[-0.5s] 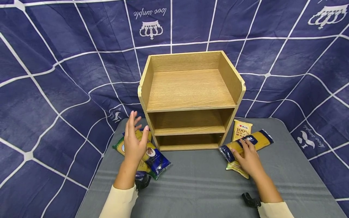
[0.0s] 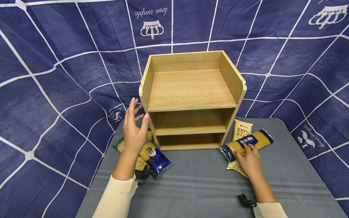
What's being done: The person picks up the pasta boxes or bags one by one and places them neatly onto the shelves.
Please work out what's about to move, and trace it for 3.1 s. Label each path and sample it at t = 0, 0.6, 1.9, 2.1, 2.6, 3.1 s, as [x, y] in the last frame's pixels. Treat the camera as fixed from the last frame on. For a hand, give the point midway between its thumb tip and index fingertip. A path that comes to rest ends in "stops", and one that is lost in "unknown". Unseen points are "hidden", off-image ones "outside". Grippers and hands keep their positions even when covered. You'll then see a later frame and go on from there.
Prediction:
blue La Sicilia spaghetti bag: [247, 144] [247, 144] [255, 149] [255, 149] [255, 150] [258, 151]
left hand: [137, 106] [140, 94] [143, 95] stops
right hand: [241, 149] [238, 147] [255, 157] [260, 156] [253, 157] [255, 159]

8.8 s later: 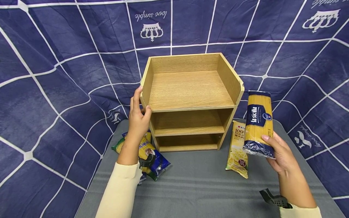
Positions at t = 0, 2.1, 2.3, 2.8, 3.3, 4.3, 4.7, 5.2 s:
blue La Sicilia spaghetti bag: [259, 123] [263, 102] [262, 100] [261, 96] [246, 98] [230, 106] [229, 106] [227, 105]
right hand: [262, 133] [271, 114] [271, 113] [269, 109] [255, 111] [237, 117] [235, 116] [232, 114]

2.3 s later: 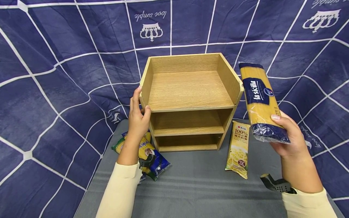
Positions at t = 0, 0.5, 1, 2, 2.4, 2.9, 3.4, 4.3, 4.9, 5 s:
blue La Sicilia spaghetti bag: [262, 101] [260, 97] [245, 99] [229, 106] [228, 107] [226, 106] stops
right hand: [271, 113] [268, 110] [254, 111] [236, 117] [234, 116] [232, 114] [234, 114] [243, 127] [231, 133] [231, 132]

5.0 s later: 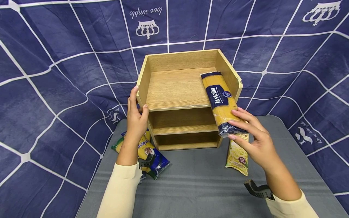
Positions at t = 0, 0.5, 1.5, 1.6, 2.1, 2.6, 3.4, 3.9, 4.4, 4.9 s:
blue La Sicilia spaghetti bag: [223, 102] [220, 98] [217, 91] [217, 90] [215, 87] stops
right hand: [229, 130] [226, 125] [223, 114] [222, 113] [221, 106] [220, 105] [232, 109] [239, 118] [242, 126] [245, 136]

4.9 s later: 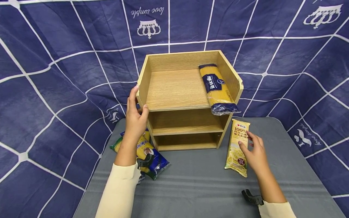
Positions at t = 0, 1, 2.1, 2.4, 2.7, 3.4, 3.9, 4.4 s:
right hand: [244, 137] [245, 152] [240, 160] stops

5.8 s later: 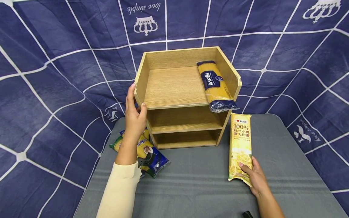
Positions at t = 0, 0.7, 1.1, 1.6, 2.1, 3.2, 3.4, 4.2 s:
yellow pasta bag: [240, 148] [242, 148] [241, 149] [242, 150] [238, 151] [223, 148] [221, 147] [217, 146]
right hand: [243, 161] [240, 164] [240, 165] [239, 168] [236, 169] [225, 165] [223, 164] [220, 161]

